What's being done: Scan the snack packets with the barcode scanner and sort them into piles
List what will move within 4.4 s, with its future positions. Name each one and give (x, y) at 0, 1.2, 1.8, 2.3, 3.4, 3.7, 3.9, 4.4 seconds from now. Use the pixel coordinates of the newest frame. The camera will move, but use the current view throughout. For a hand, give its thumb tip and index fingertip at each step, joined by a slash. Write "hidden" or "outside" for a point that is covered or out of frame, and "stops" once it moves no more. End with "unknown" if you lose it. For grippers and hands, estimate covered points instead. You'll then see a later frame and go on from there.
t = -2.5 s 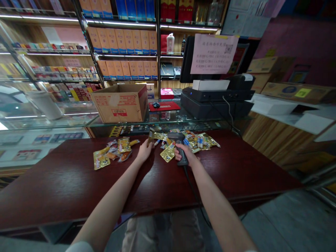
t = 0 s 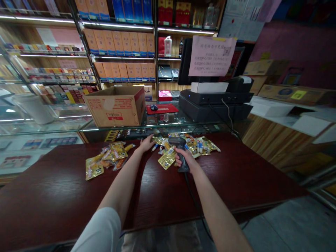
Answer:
dark gray barcode scanner: (180, 150) (169, 157) (175, 153) (176, 152) (173, 154) (173, 155) (173, 155) (175, 153)
gold foil snack packet: (159, 141) (147, 150) (122, 149) (130, 152) (130, 152) (130, 152) hidden hidden
blue and white sausage stick: hidden hidden (153, 147) (155, 146) (152, 145) (151, 145) (148, 146) (128, 149)
left hand: (155, 141)/(154, 135) (149, 155)/(145, 149) (138, 154)/(133, 151) (155, 149)/(151, 148) (147, 147)/(150, 144) (147, 147)/(150, 145) (145, 148)/(146, 146) (144, 153)/(142, 149)
right hand: (174, 148)/(175, 149) (165, 160)/(166, 160) (170, 154)/(171, 154) (171, 153)/(171, 152) (168, 156)/(170, 158) (168, 157)/(169, 158) (169, 156)/(172, 158) (170, 153)/(173, 154)

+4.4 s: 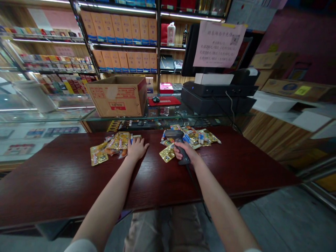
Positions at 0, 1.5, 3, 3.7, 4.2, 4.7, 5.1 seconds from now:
dark gray barcode scanner: (178, 143) (178, 143) (180, 141) (185, 140) (186, 140) (185, 140) (179, 142)
blue and white sausage stick: (163, 136) (153, 132) hidden (129, 137) (143, 132) stops
gold foil snack packet: (167, 154) (167, 154) (167, 154) (167, 154) (167, 154) (164, 144) (156, 137)
left hand: (147, 143)/(145, 139) (151, 135)/(152, 137) (138, 141)/(135, 138) (140, 143)/(140, 141) (150, 141)/(148, 137) (160, 149)/(158, 146) (156, 142)/(154, 137)
right hand: (174, 143)/(176, 144) (174, 143)/(176, 146) (176, 142)/(179, 144) (180, 139)/(180, 140) (181, 138)/(182, 141) (181, 138)/(183, 142) (174, 143)/(174, 143)

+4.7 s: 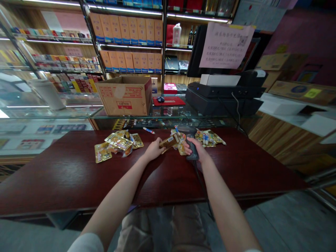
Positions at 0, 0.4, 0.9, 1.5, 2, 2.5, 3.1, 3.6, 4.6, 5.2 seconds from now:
dark gray barcode scanner: (190, 139) (184, 142) (183, 142) (186, 141) (189, 140) (187, 141) (186, 141) (183, 142) (183, 143) (180, 145)
gold foil snack packet: (170, 143) (162, 135) (161, 135) (136, 138) (137, 140) stops
small green snack packet: hidden hidden hidden (173, 144) (173, 144) (173, 144) (174, 144) (168, 146) (159, 141) (159, 139)
left hand: (164, 148)/(162, 145) (161, 141)/(159, 136) (159, 142)/(158, 135) (153, 141)/(145, 140) (168, 150)/(170, 144) (169, 150)/(171, 143) (170, 145)/(168, 142) (166, 141)/(164, 137) (161, 146)/(158, 135) (162, 143)/(162, 136)
right hand: (186, 137)/(188, 142) (180, 142)/(179, 143) (178, 143)/(178, 144) (182, 140)/(180, 140) (184, 139)/(182, 139) (181, 140)/(181, 140) (181, 140)/(180, 140) (178, 142)/(176, 142) (180, 142)/(177, 143) (175, 146)/(175, 147)

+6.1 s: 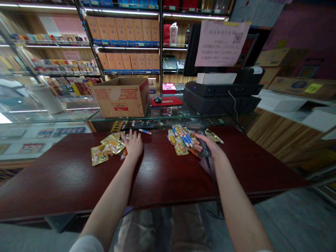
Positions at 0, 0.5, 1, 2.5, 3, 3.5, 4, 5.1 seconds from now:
dark gray barcode scanner: (201, 141) (203, 141) (194, 144) (203, 142) (205, 141) (204, 141) (198, 144) (201, 143)
small green snack packet: (172, 139) (174, 139) (165, 141) (136, 140) hidden hidden hidden hidden
small green snack packet: hidden hidden hidden hidden (178, 141) (177, 142) (172, 137) (133, 142)
left hand: (141, 139)/(142, 135) (176, 140)/(170, 137) (162, 137)/(166, 137) (150, 140)/(147, 133) (155, 139)/(151, 135) (178, 146)/(174, 145) (173, 140)/(171, 136) (150, 140)/(144, 137)
right hand: (194, 135)/(194, 136) (198, 139)/(199, 142) (189, 145)/(187, 145) (198, 138)/(202, 144) (201, 137)/(201, 140) (199, 138)/(201, 143) (193, 144)/(193, 145) (197, 141)/(197, 144)

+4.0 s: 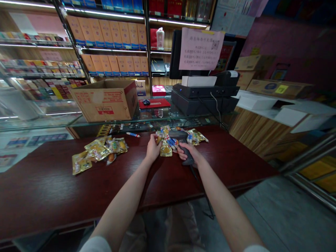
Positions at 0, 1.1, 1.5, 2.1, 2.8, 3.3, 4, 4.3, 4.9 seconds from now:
small green snack packet: (159, 139) (119, 146) (115, 146) (115, 146) (115, 146) (115, 146) (115, 146) (115, 146) hidden
blue and white sausage stick: hidden hidden hidden (159, 136) (157, 135) (159, 135) (160, 138) (145, 133) (133, 140)
left hand: (161, 142)/(158, 138) (139, 143)/(132, 140) (160, 144)/(160, 140) (148, 142)/(148, 140) (154, 134)/(154, 136) (159, 136)/(158, 135) (161, 140)/(159, 138) (145, 134)/(143, 135) (126, 152)/(128, 147)

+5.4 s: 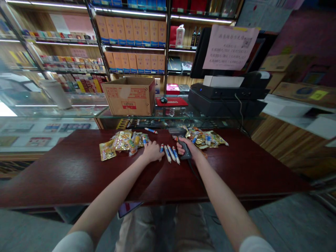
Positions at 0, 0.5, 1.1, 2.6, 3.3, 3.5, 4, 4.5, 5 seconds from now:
dark gray barcode scanner: (182, 140) (180, 142) (178, 143) (181, 143) (183, 141) (181, 142) (180, 143) (192, 140) (189, 141)
blue and white sausage stick: (162, 149) (155, 132) (158, 135) (143, 141) hidden hidden hidden hidden hidden
blue and white sausage stick: (167, 154) (167, 154) (167, 154) (167, 154) (158, 135) (156, 133) (157, 135) (150, 138) (143, 142)
blue and white sausage stick: (171, 153) (171, 153) (171, 153) (171, 153) (171, 153) (171, 153) (171, 153) (171, 153) (165, 146)
blue and white sausage stick: (176, 155) (176, 155) (176, 155) (176, 155) (176, 155) (176, 155) (176, 155) (176, 155) (182, 151)
left hand: (164, 152)/(160, 152) (157, 135)/(154, 134) (158, 139)/(158, 137) (164, 146)/(161, 143) (153, 135)/(154, 135) (156, 138)/(155, 133) (155, 139)/(157, 134) (157, 142)/(159, 137) (160, 148)/(161, 145)
right hand: (178, 138)/(177, 140) (176, 141)/(173, 142) (174, 144)/(173, 146) (177, 141)/(175, 142) (180, 140)/(176, 140) (179, 142)/(175, 142) (176, 143)/(175, 145) (186, 137)/(189, 139) (183, 138)/(185, 141)

